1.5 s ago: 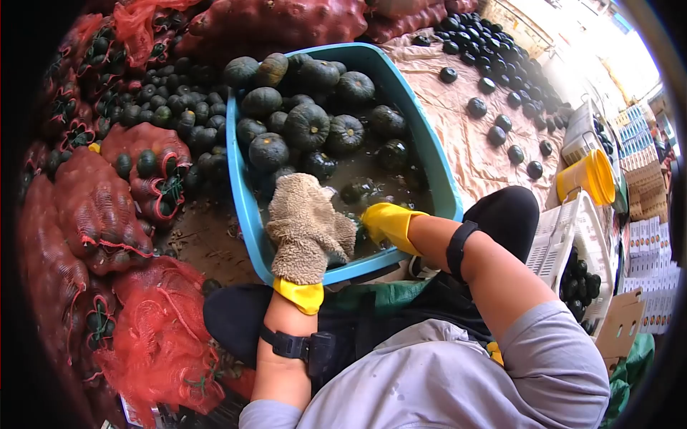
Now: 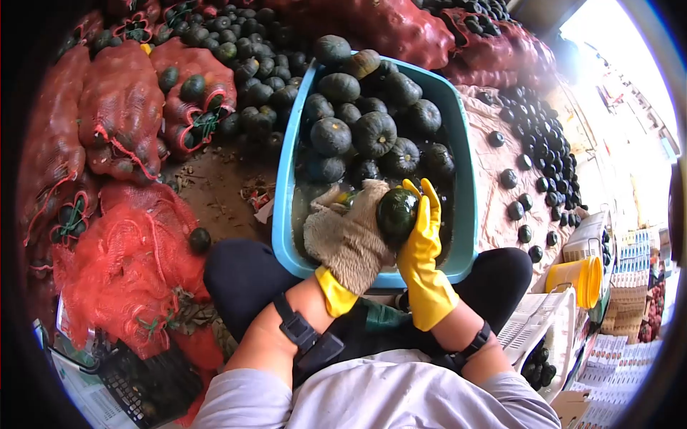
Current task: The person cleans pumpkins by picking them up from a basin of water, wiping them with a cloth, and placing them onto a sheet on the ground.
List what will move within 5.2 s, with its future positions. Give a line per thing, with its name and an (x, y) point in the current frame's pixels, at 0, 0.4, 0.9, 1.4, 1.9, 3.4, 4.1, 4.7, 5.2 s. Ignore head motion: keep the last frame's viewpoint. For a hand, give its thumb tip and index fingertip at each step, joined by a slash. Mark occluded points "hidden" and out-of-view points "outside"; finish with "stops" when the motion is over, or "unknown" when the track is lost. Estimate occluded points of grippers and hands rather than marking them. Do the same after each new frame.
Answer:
beige fuzzy cloth: (346, 236) (342, 223) (343, 226) (361, 223) (366, 220) (351, 220) (364, 216) (356, 220) (349, 215)
small dark green pumpkin: (396, 214) (390, 216) (390, 219) (410, 221) (563, 344) hidden hidden hidden hidden
small dark green pumpkin: hidden hidden hidden hidden hidden (395, 209) (390, 227) (396, 213) (385, 215)
left hand: (405, 230)/(397, 195) (392, 227)/(384, 188) (391, 234)/(389, 193) (396, 202)/(391, 198) (381, 222)/(381, 205) (381, 212)/(380, 203) (411, 234)/(405, 177) (407, 235)/(403, 197) (399, 240)/(394, 180)
right hand: (420, 199)/(416, 182) (388, 218)/(397, 190) (397, 213)/(390, 202) (428, 223)/(417, 208) (559, 345)/(570, 342) (379, 211)/(387, 192) (390, 213)/(389, 194) (393, 217)/(401, 181) (376, 228)/(389, 186)

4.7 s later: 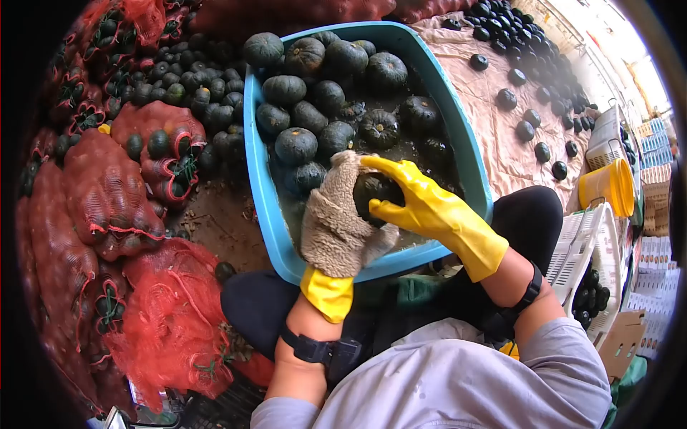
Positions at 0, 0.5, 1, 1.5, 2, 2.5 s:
small dark green pumpkin: (377, 196) (367, 202) (373, 194) (636, 256) hidden hidden
dark green pumpkin: (422, 213) (422, 213) (422, 213) (422, 213) (414, 200) (404, 182)
left hand: (398, 216)/(378, 177) (390, 223)/(360, 163) (394, 214)/(364, 164) (386, 219)/(359, 192) (388, 214)/(355, 177) (371, 188)/(357, 165)
right hand: (375, 202)/(371, 159) (363, 218)/(362, 167) (366, 210)/(368, 160) (623, 219)/(621, 208) (419, 235)/(408, 222) (392, 187)/(399, 164)

